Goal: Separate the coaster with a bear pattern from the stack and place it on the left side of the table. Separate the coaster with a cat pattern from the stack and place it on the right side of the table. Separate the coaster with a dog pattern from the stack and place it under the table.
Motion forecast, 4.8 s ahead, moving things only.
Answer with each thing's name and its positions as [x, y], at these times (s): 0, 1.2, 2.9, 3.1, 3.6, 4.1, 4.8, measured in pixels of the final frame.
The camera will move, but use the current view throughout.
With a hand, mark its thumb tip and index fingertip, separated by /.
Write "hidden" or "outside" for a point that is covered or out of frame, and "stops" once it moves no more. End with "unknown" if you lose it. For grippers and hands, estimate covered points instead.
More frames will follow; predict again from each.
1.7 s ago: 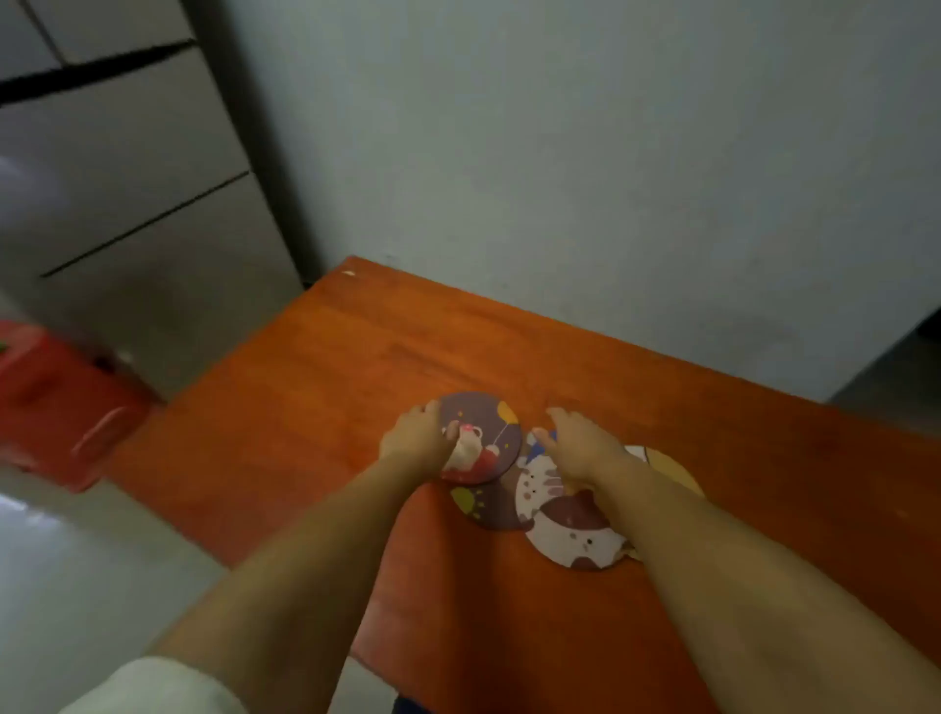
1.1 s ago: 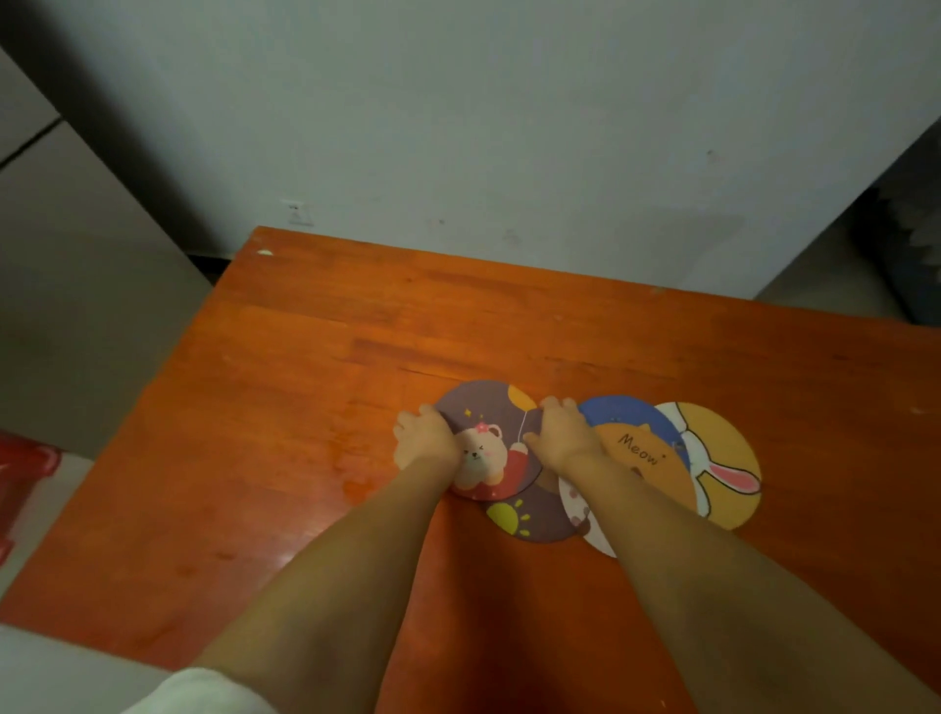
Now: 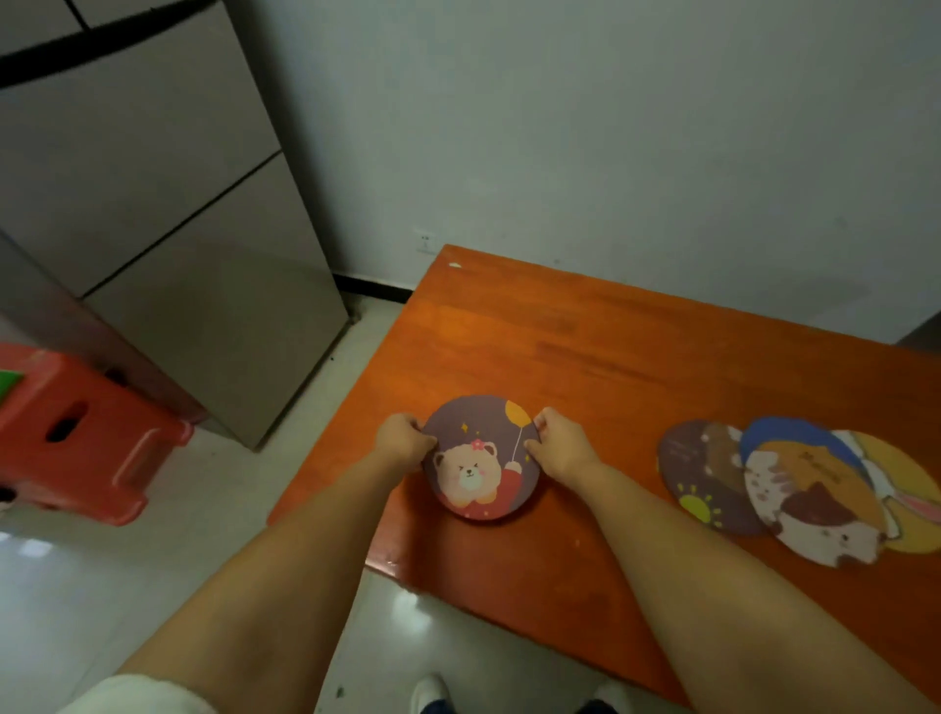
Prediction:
purple coaster with pink bear and balloon: [482, 458] [486, 497] stops
orange and white cat coaster: [815, 502] [815, 502] outside outside outside outside outside
blue dog coaster: [794, 434] [794, 434] [794, 434] [794, 434] [794, 434] [794, 434] [804, 471]
left hand: [426, 444]/[420, 445] [531, 419]/[518, 399] [911, 518]/outside outside outside [925, 621]/[885, 597] [746, 447]/[736, 447]
right hand: [529, 443]/[538, 437] [640, 466]/[653, 441] outside outside outside outside [860, 464]/[862, 465]

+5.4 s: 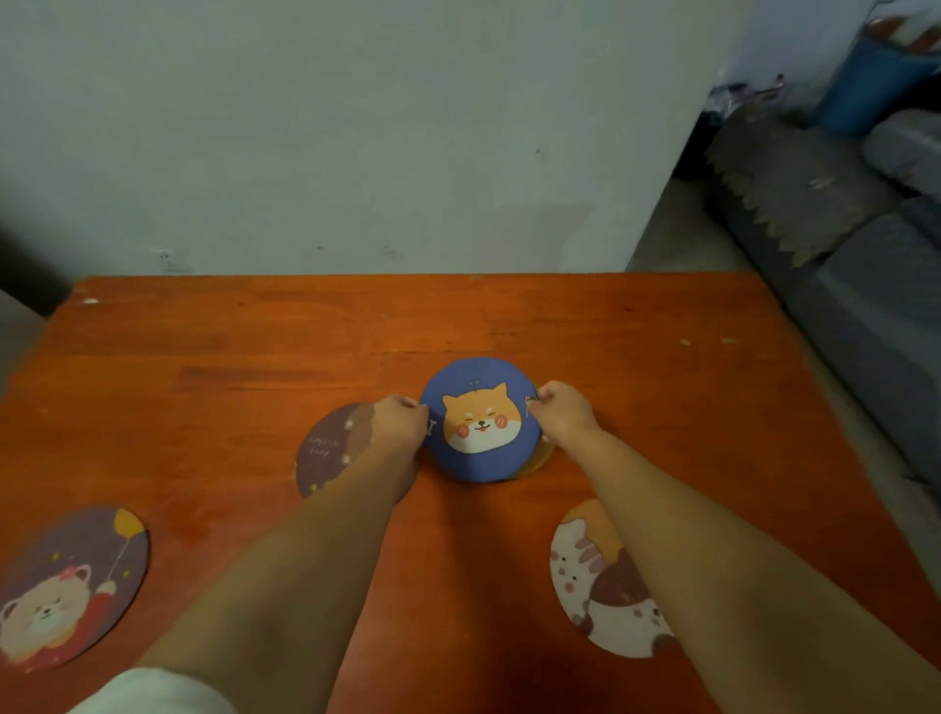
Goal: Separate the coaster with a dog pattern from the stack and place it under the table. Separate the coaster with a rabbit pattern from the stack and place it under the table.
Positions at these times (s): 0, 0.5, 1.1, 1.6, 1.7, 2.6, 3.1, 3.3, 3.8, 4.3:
blue dog coaster: [481, 420] [833, 508] outside outside [911, 311] [790, 425] [778, 438] stops
left hand: [419, 409]/[420, 416] [742, 468]/[761, 484] outside [870, 321]/[899, 323] [835, 318]/[866, 320] [766, 488]/[798, 487] [764, 488]/[773, 495] [745, 472]/[734, 494] [657, 275]/[659, 291] [599, 190]/[606, 201]
right hand: [529, 397]/[535, 408] [906, 494]/[915, 513] outside outside [933, 284]/outside [741, 383]/[766, 374] [740, 393]/[718, 380] [718, 349]/[697, 341] [664, 216]/[643, 220] [607, 137]/[588, 140]

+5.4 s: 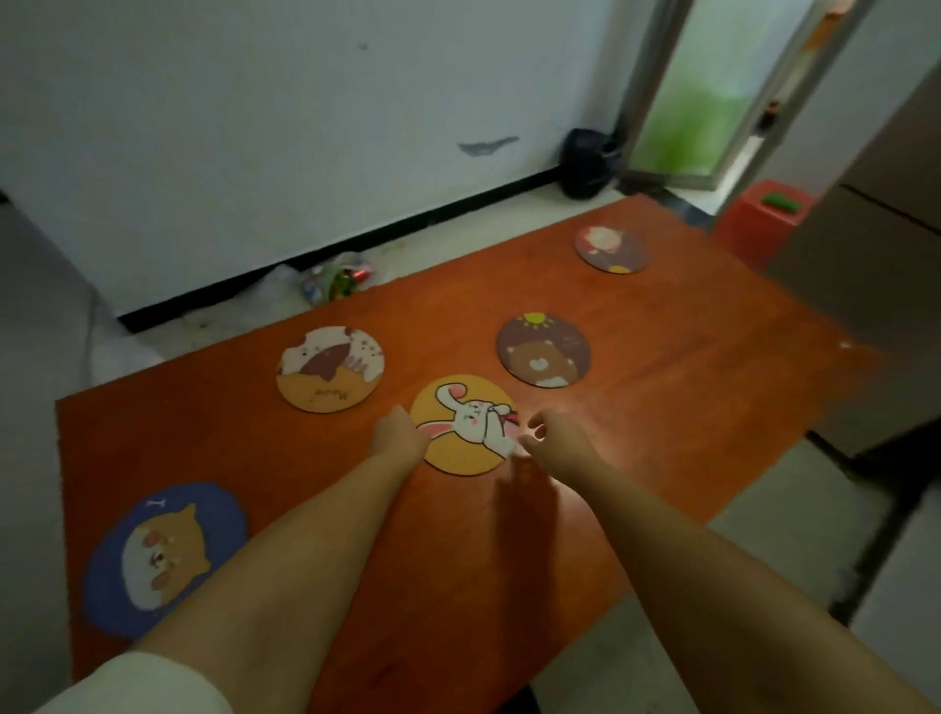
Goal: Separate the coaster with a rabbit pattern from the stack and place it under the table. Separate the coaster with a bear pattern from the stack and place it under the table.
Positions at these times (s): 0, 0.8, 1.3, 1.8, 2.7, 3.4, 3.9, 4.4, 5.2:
yellow rabbit coaster: [463, 424] [458, 438] [459, 559] [438, 578] [369, 604] stops
brown bear coaster with sun: [543, 349] [543, 349] [543, 349] [543, 349] [543, 349] [542, 356] [605, 327] [712, 331] [738, 371]
left hand: [441, 425]/[412, 429] [411, 452]/[418, 461] [402, 568]/[399, 579] [385, 591]/[371, 599] [491, 381]/[474, 376] [511, 348]/[493, 371] [575, 315]/[577, 316] [678, 333]/[694, 330] [721, 374]/[694, 382]
right hand: [520, 432]/[532, 426] [490, 405]/[505, 403] [499, 518]/[520, 516] [480, 545]/[489, 537] [578, 361]/[580, 350] [572, 340]/[589, 334] [635, 305]/[638, 305] [726, 304]/[731, 303] [756, 350]/[751, 337]

